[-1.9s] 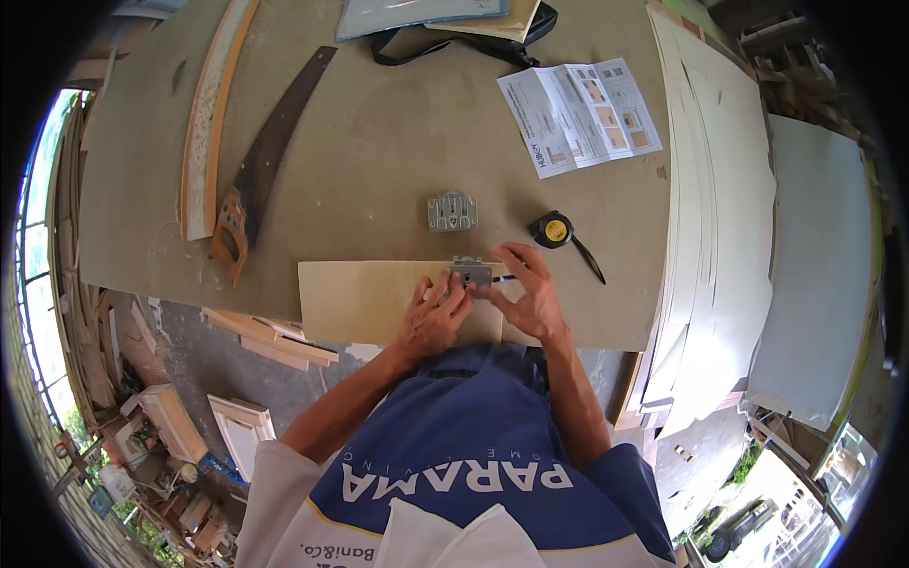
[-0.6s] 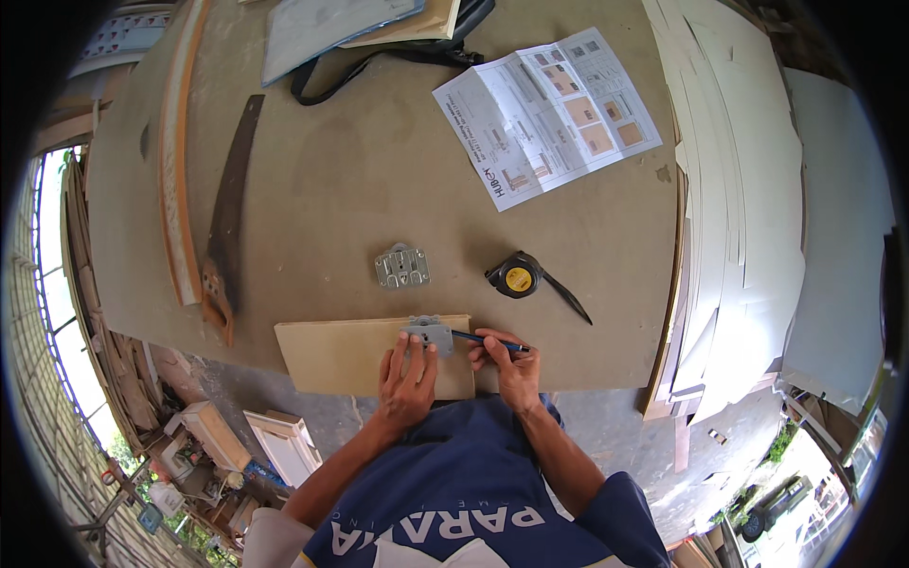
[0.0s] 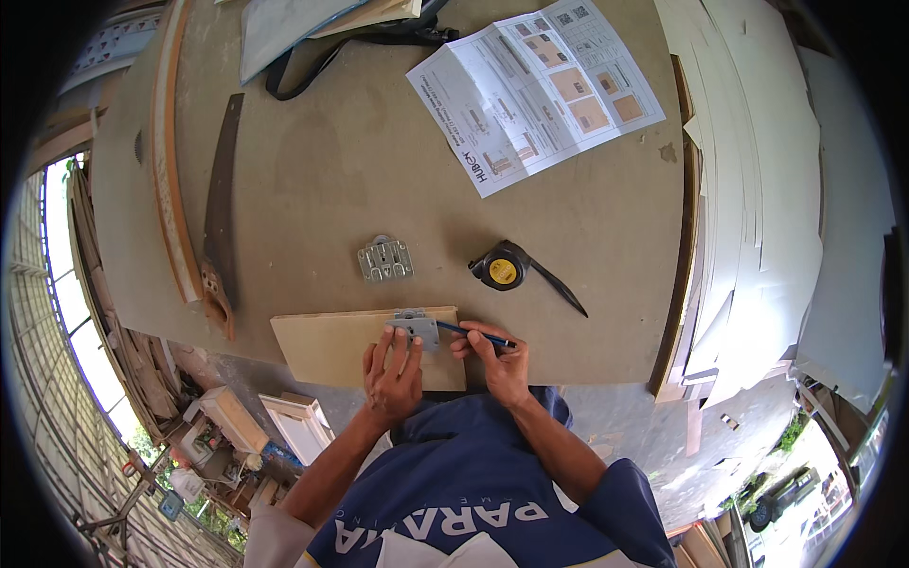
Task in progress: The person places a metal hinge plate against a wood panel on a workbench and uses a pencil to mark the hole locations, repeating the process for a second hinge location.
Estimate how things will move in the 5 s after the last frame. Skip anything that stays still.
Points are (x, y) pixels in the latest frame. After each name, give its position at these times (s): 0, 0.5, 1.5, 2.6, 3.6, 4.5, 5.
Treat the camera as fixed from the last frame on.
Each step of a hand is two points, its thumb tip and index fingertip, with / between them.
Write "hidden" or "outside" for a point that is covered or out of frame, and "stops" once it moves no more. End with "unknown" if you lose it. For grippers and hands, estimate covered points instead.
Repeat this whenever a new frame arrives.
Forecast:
gray metal hinge plate: (415, 329) (418, 324) (427, 310) (421, 297) stops
blue pencil: (476, 334) (471, 358) (457, 346) (417, 346) (418, 337) (403, 333) (409, 340)
left hand: (411, 365)/(417, 340) (395, 348)/(417, 332) (410, 312)/(426, 311) (406, 300)/(420, 299) stops
right hand: (472, 336)/(461, 326) (468, 356)/(460, 341) (457, 347)/(459, 329) (410, 353)/(415, 348) (404, 352)/(411, 346) (396, 358)/(401, 341) (403, 363)/(409, 349)

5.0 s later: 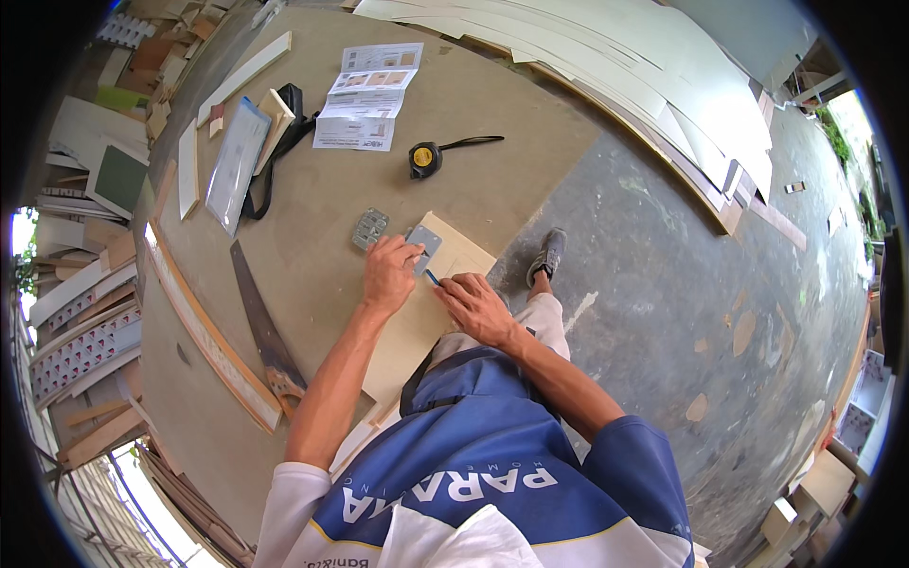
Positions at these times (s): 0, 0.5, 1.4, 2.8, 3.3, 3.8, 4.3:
gray metal hinge plate: (422, 247) (427, 245) (431, 250) (439, 244) stops
blue pencil: (435, 281) (444, 275) (381, 178) (401, 270) (416, 290) (413, 291) (367, 256)
left hand: (414, 258)/(422, 249) (421, 264)/(428, 250) (471, 248)/(443, 248) (473, 229)/(444, 240) (474, 229)/(446, 240) stops
right hand: (452, 311)/(438, 285) (466, 300)/(446, 280) (378, 185)/(385, 186) (406, 272)/(407, 258) (421, 288)/(415, 278) (421, 286)/(417, 278) (367, 261)/(373, 247)

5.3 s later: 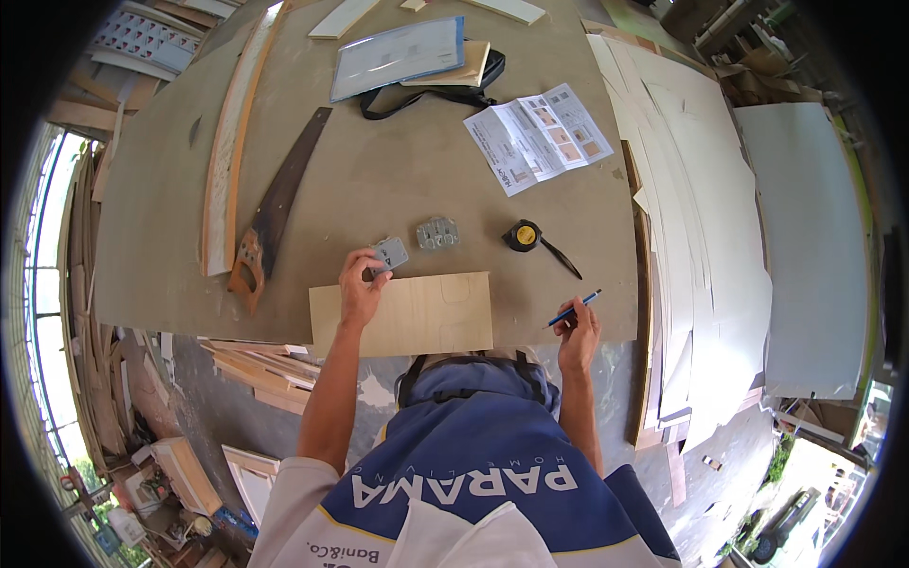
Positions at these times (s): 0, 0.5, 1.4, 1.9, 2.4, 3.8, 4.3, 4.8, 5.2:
gray metal hinge plate: (388, 256) (390, 252) (397, 250) (400, 281) (462, 352) (463, 342) stops
blue pencil: (574, 308) (527, 331) (545, 285) (554, 281) (482, 345) (494, 331) (492, 324) (497, 315) (503, 308)
left hand: (388, 277)/(380, 267) (409, 310)/(401, 283) (397, 268)/(388, 231) (395, 280)/(401, 270) (453, 348)/(462, 351) (458, 365)/(445, 325) (466, 364)/(467, 343) stops
right hand: (580, 298)/(567, 309) (522, 325)/(517, 341) (539, 287)/(532, 304) (545, 288)/(541, 296) (471, 358)/(478, 345) (477, 340)/(491, 335) (475, 335)/(489, 330) (475, 334)/(490, 338) (483, 320)/(494, 327)

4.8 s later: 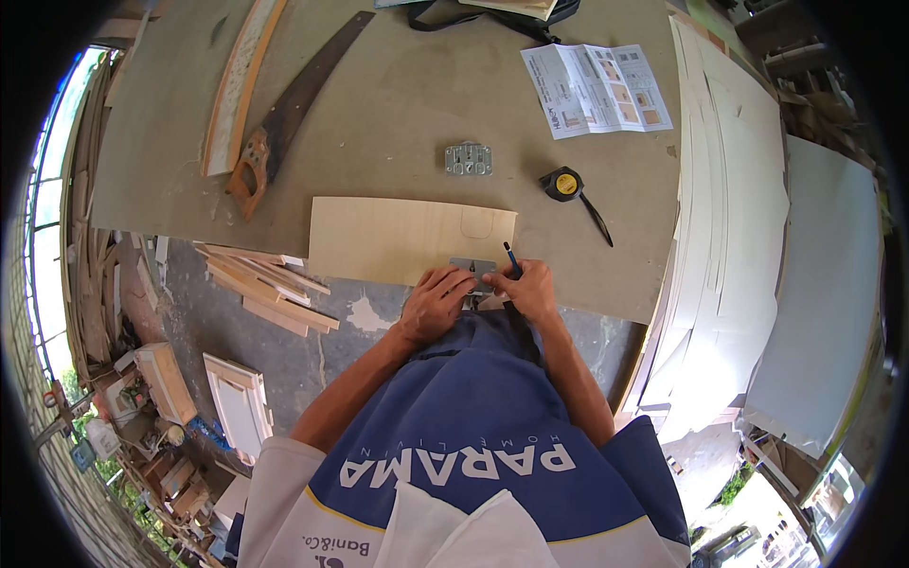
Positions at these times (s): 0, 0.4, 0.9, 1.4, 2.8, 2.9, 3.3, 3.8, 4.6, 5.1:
blue pencil: (513, 261) (521, 255) (520, 219) (487, 228) (417, 273) (416, 273) (419, 255) (436, 233) (512, 237) (522, 287)
right hand: (485, 277)/(500, 284) (496, 263)/(506, 274) (517, 205)/(509, 222) (478, 222)/(486, 233) (418, 281)/(424, 273) (419, 281)/(426, 273) (417, 266)/(427, 258) (427, 240)/(441, 240) (506, 231)/(507, 237) (525, 282)/(518, 281)

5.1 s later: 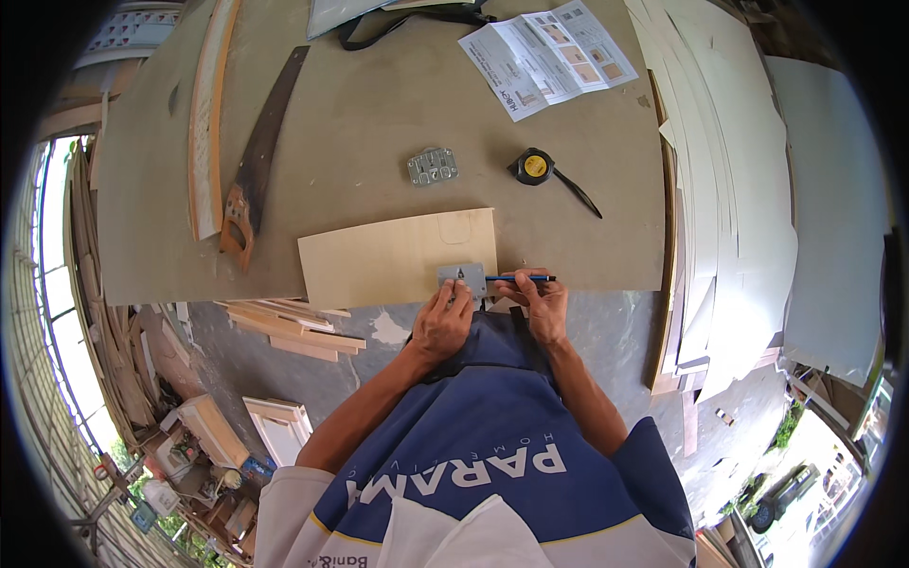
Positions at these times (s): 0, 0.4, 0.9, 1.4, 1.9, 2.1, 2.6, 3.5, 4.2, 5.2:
gray metal hinge plate: (462, 280) (461, 278) (407, 261) (451, 194) (557, 228) (565, 229) (516, 201) (471, 215) (471, 215) hidden
blue pencil: (520, 278) (531, 294) (591, 267) (550, 222) (580, 234) (590, 235) (547, 210) (516, 206) (288, 303) hidden
light wood panel: (399, 260) (399, 260) (399, 260) (399, 260) (399, 260) (399, 260) (395, 271) (353, 373) (306, 451) (234, 468)
left hand: (468, 307)/(465, 292) (466, 307)/(464, 293) (428, 274)/(405, 254) (464, 211)/(448, 183) (431, 225)/(393, 201) (342, 285)/(329, 298) (387, 293)/(379, 286) (368, 395)/(353, 387) (321, 455)/(315, 453) (245, 471)/(245, 471)
right hand: (521, 273)/(514, 273) (534, 290)/(528, 289) (606, 262)/(589, 262) (537, 220)/(526, 227) (555, 236)/(554, 235) (566, 237)/(567, 234) (525, 212)/(528, 217) (508, 216)/(513, 195) (288, 313)/(278, 290) (125, 517)/(123, 520)

